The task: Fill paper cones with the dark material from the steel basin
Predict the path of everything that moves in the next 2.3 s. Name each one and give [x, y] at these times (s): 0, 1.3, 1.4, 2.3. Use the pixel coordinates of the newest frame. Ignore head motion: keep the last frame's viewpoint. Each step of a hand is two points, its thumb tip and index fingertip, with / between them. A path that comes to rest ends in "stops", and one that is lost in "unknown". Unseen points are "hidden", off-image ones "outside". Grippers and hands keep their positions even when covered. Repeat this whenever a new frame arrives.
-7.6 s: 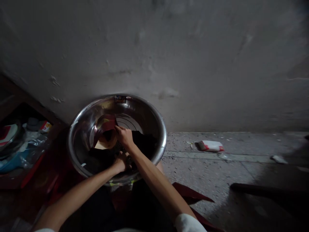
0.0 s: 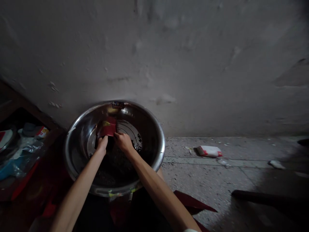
red paper pouch with tan lining: [109, 129] [109, 136] [109, 135] [109, 127]

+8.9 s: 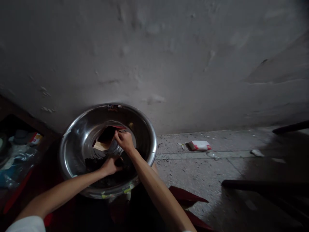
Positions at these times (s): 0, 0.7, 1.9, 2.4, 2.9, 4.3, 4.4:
red paper pouch with tan lining: [107, 137] [108, 134] [104, 131] [106, 130] [106, 132] [109, 126] [110, 127]
left hand: [121, 168]/[124, 161] [108, 130]/[108, 128] [124, 166]/[121, 163] [136, 161]/[140, 156] [130, 168]/[131, 165] [113, 126]/[112, 125] unknown

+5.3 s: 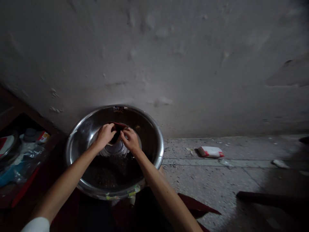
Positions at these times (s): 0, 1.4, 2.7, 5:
left hand: [115, 131]/[116, 131] [98, 161]/[97, 156] [98, 153]/[98, 149] [124, 171]/[111, 162]

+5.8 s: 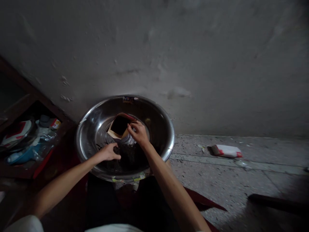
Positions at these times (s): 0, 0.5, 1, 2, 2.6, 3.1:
left hand: [120, 157]/[119, 149] [125, 124]/[123, 121] [126, 119]/[124, 122] [135, 168]/[136, 154] [134, 161]/[135, 155] [126, 121]/[126, 118]

